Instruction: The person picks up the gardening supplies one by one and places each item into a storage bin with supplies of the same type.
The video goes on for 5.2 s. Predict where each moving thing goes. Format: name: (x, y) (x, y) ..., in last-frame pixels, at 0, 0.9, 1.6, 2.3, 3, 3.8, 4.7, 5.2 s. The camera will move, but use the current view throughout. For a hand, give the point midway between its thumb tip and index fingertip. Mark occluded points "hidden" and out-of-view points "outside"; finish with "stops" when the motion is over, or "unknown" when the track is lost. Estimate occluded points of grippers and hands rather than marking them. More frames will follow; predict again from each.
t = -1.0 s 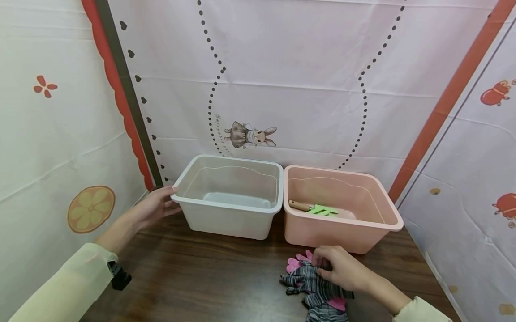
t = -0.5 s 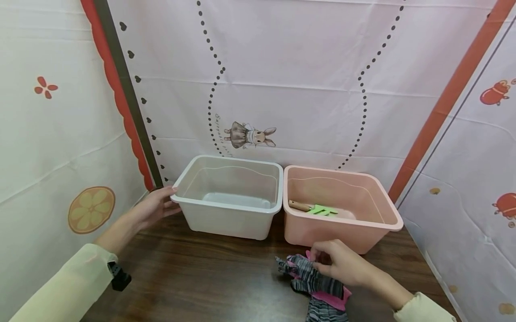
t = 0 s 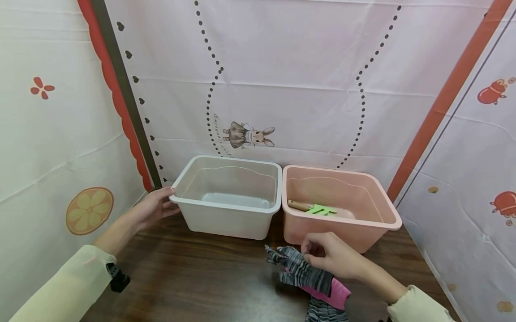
gray striped glove: (301, 271) (286, 251) (276, 238) (265, 234) (262, 215) (256, 189) (257, 173) (253, 172)
right hand: (301, 258) (289, 241) (281, 227) (270, 225) (267, 205) (262, 180) (261, 163) (258, 161)

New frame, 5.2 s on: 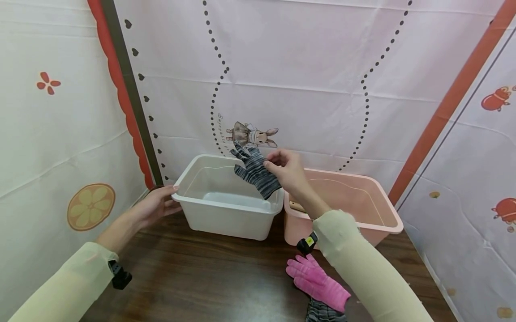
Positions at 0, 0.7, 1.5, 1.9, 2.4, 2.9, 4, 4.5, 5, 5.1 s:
gray striped glove: (257, 173) (251, 177) (248, 186) (247, 191) (248, 190) (247, 192) (239, 204) stops
right hand: (262, 162) (256, 168) (251, 179) (250, 184) (250, 183) (250, 184) (250, 183) (253, 177) (256, 184) (257, 187)

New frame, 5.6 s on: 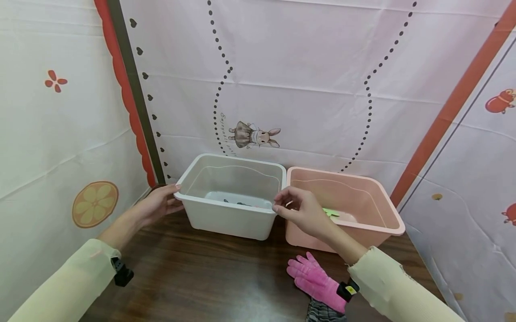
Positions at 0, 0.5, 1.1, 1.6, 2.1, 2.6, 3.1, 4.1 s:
right hand: (271, 205) (283, 215) (298, 229) (305, 237) (307, 249) (308, 260) (312, 266) (313, 275)

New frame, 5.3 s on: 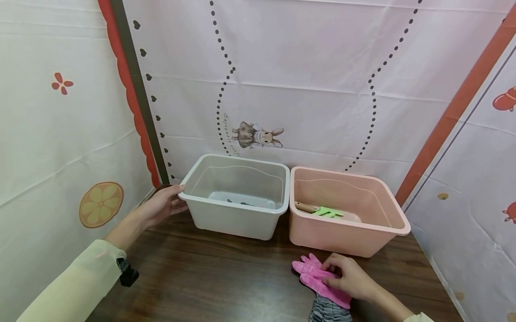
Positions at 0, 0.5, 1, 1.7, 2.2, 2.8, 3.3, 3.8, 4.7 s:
pink glove: (322, 281) (319, 276) (313, 273) (309, 274) (309, 275) (306, 272) (298, 265) (291, 256) (284, 241)
right hand: (319, 279) (317, 272) (310, 270) (306, 271) (306, 271) (302, 268) (296, 263) (290, 253) (281, 237)

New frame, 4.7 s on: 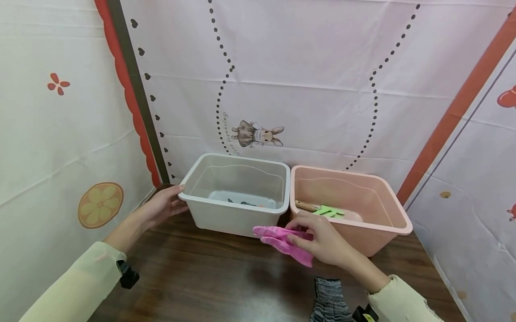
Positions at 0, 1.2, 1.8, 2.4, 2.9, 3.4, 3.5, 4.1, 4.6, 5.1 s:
pink glove: (285, 242) (276, 217) (269, 195) (265, 184) (260, 179) (260, 180) (260, 181) (255, 185) (251, 190) (251, 192)
right hand: (282, 237) (276, 212) (271, 190) (266, 180) (260, 173) (260, 175) (260, 176) (256, 180) (254, 186) (253, 188)

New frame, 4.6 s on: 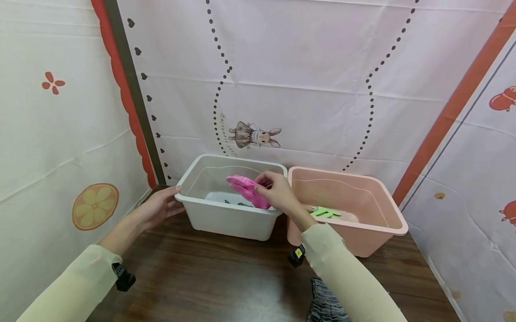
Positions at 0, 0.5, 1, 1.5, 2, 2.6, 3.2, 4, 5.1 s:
pink glove: (248, 191) (248, 193) (248, 193) (247, 193) (247, 193) (240, 204) stops
right hand: (251, 186) (250, 189) (250, 189) (250, 189) (250, 190) (248, 187) (248, 187) (248, 185) (273, 200)

